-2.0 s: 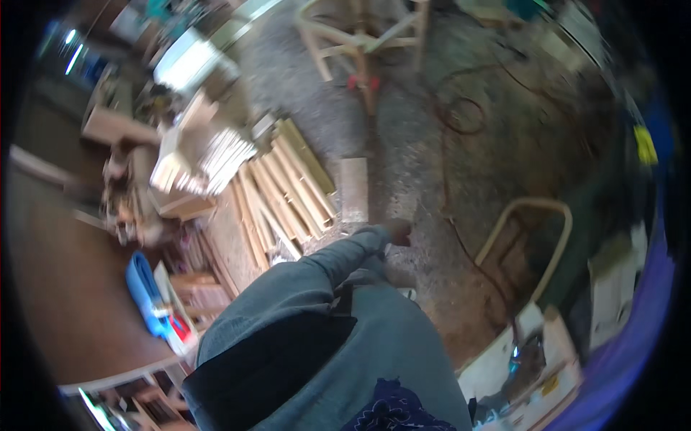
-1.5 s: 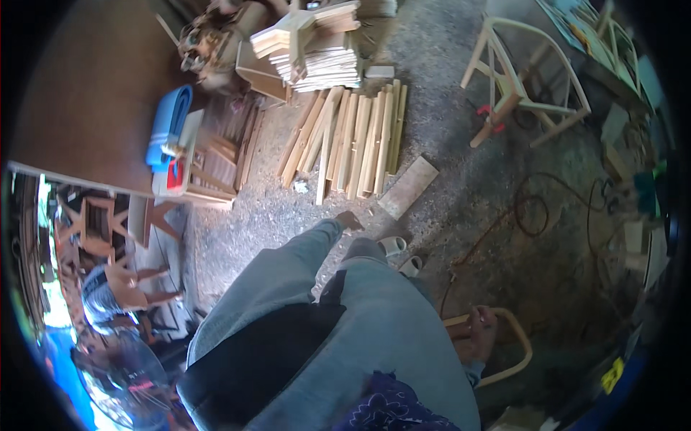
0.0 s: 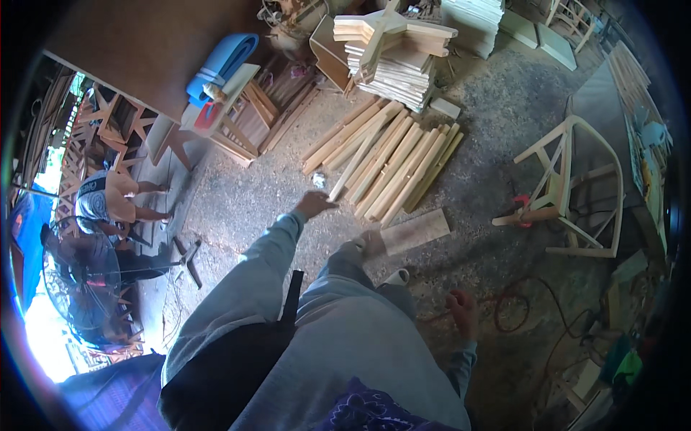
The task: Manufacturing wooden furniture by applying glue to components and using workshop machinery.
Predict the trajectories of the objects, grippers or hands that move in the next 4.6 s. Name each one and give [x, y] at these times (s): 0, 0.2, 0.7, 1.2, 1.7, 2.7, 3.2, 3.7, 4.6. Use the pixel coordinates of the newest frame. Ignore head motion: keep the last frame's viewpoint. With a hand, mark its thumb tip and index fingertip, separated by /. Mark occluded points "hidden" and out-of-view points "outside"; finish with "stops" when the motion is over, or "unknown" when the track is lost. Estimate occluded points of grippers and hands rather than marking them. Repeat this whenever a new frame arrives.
X-shaped wooden cross frame: [383, 24] [383, 24] [383, 24] [399, 26] [393, 31] [445, 231] [423, 352] [436, 354] [452, 395]
left hand: [332, 213]/[331, 201] [348, 130]/[336, 127] [388, 70]/[369, 67] [390, 79]/[373, 69] [381, 80]/[379, 85] [402, 250]/[405, 262] [409, 322]/[382, 339] [442, 342]/[421, 360] [450, 392]/[428, 404]
right hand: [451, 297]/[450, 294] [443, 311]/[445, 312] [387, 359]/[388, 364] [374, 356]/[377, 361] [386, 243]/[388, 248] [358, 268]/[370, 277] [334, 331]/[341, 339] [246, 412]/[254, 411] [235, 427]/[226, 430]

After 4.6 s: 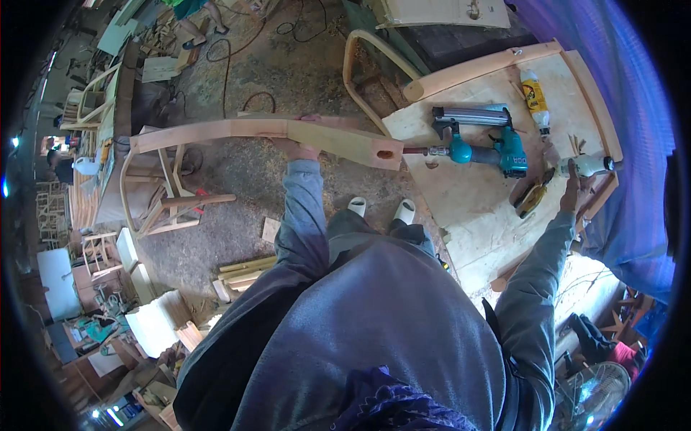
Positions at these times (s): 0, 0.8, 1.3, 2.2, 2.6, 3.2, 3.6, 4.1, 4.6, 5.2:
X-shaped wooden cross frame: [261, 128] [225, 81] [184, 27] [202, 41] [271, 96] [285, 106] [290, 104] [294, 107] [301, 109] [306, 110]
white glue bottle with black cap: [586, 165] [541, 178] [522, 163] [501, 147] [503, 114] [480, 110] [457, 106] [442, 119] [474, 125] [472, 124]
left hand: [267, 129]/[292, 122] [208, 90]/[236, 74] [147, 38]/[137, 31] [199, 66]/[215, 56] [268, 106]/[296, 95] [291, 118]/[322, 111] [302, 113]/[323, 106] [302, 119]/[334, 109] [307, 124]/[340, 111] [314, 125]/[338, 110]
right hand: [570, 164]/[586, 162] [545, 183]/[555, 166] [536, 162]/[529, 153] [493, 184]/[516, 137] [516, 149]/[536, 122] [516, 86]/[507, 69] [456, 112]/[482, 68] [411, 146]/[447, 95] [466, 138]/[490, 97] [460, 134]/[477, 101]

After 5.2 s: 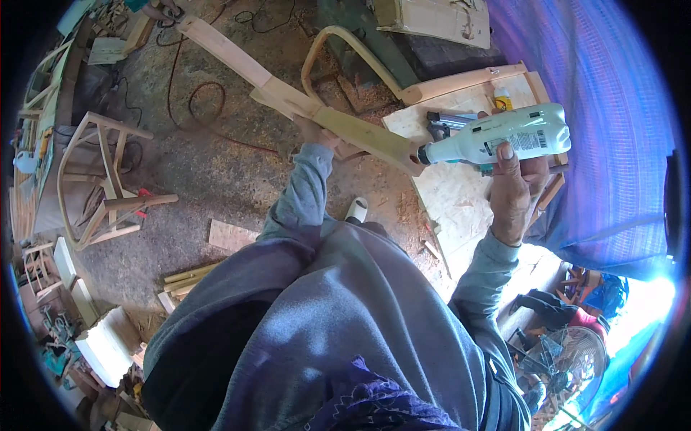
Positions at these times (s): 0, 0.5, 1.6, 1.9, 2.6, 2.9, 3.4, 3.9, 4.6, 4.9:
X-shaped wooden cross frame: [292, 99] [294, 98] [298, 97] [299, 97] [298, 94] [296, 91] [298, 90] stops
left hand: [284, 118]/[314, 104] [290, 116]/[319, 104] [296, 113]/[326, 101] [296, 114]/[325, 101] [297, 110]/[326, 98] stops
right hand: [505, 146]/[507, 120] [505, 135]/[509, 114] [504, 127]/[510, 113] [501, 128]/[509, 113] [491, 131]/[504, 113] [500, 149]/[512, 128] [510, 144]/[523, 121] [507, 145]/[523, 123] [488, 149]/[502, 126] [482, 139]/[500, 117]

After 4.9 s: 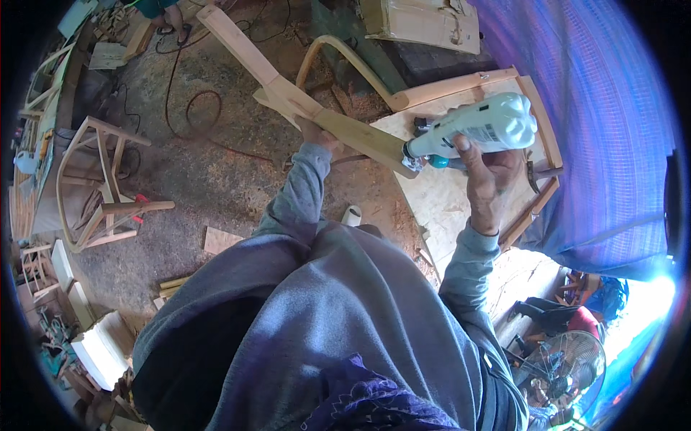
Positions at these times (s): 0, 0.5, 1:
white glue bottle with black cap: [477, 127] [479, 134] [479, 143]
right hand: [460, 139]/[480, 116] [461, 146]/[480, 125] [453, 157]/[476, 133]

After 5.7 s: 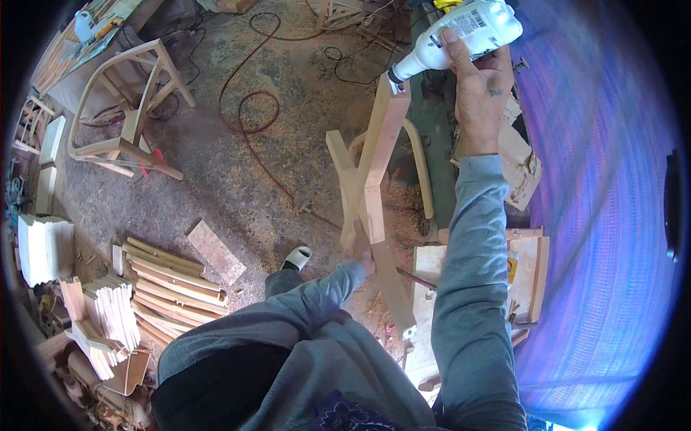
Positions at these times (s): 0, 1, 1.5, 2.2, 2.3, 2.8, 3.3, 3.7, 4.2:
white glue bottle with black cap: [460, 38] [478, 41] [472, 42] [466, 42] [460, 42] [463, 64] [465, 60] [477, 68] [457, 57]
right hand: [449, 38]/[470, 24] [467, 40]/[486, 28] [461, 40]/[479, 30] [454, 42]/[476, 29] [446, 43]/[471, 29] [449, 66]/[476, 51] [446, 59]/[475, 43] [453, 66]/[483, 52] [454, 52]/[492, 38]

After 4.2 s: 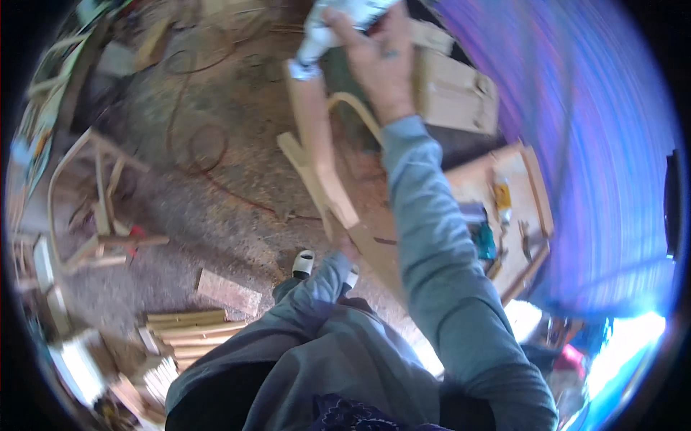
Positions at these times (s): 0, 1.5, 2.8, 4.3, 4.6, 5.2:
X-shaped wooden cross frame: [329, 194] [264, 143] [589, 132] [599, 215] [601, 221] [585, 207]
white glue bottle with black cap: [340, 19] [475, 135] [525, 160] stops
left hand: [345, 213]/[356, 215] [277, 167]/[277, 156] [582, 147]/[564, 116] [555, 236]/[549, 239] [582, 196]/[582, 185] [529, 175]/[533, 163]
right hand: [331, 16]/outside [459, 132]/[446, 131] unknown

